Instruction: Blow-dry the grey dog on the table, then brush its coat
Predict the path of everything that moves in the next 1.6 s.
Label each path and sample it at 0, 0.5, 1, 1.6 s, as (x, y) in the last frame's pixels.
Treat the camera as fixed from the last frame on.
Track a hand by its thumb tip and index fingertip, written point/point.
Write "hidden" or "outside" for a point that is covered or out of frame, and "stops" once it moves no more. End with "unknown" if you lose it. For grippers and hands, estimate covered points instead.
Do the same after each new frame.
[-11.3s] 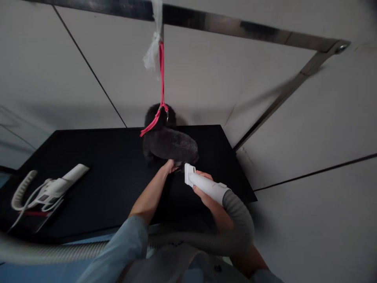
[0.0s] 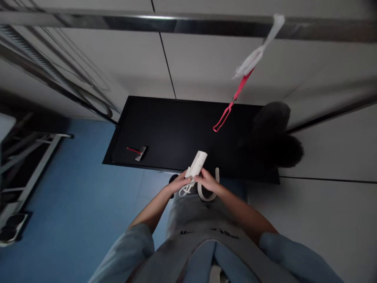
white hair dryer with curved holder and cord: (196, 166) (199, 187) (200, 182) (175, 179)
left hand: (189, 179)/(192, 175) (198, 197)/(199, 186) unknown
right hand: (190, 179)/(189, 171) (200, 186)/(203, 170) (204, 180)/(196, 182) (209, 210)/(212, 215)

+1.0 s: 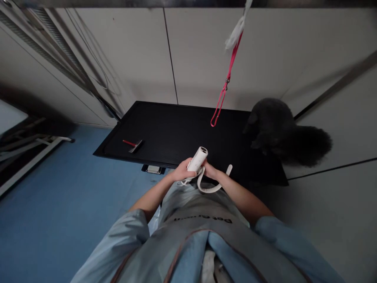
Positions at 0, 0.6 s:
white hair dryer with curved holder and cord: (196, 162) (168, 152)
right hand: (201, 158)/(192, 165) (206, 194)/(209, 203)

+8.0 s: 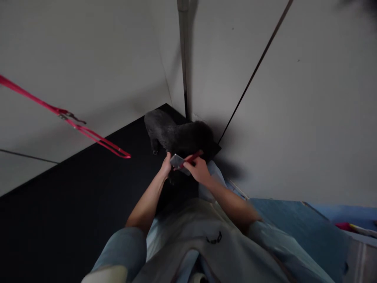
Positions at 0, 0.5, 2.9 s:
red-handled slicker brush: (184, 160) (211, 162) (188, 222)
dark grey dog: (176, 135) (171, 165) (179, 172)
left hand: (170, 150)/(178, 161) (162, 187)/(175, 199) (151, 189)/(163, 189)
right hand: (186, 161)/(185, 160) (200, 172)/(199, 169) (182, 222)/(184, 222)

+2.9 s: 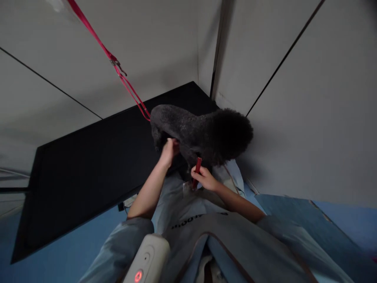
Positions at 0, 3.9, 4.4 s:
red-handled slicker brush: (196, 176) (196, 151) (200, 155)
dark grey dog: (196, 132) (189, 120) (186, 118)
left hand: (170, 139)/(179, 144) (197, 163)/(195, 165) (195, 167)/(193, 171)
right hand: (191, 173)/(192, 176) (196, 144)/(197, 141) (202, 148)/(203, 145)

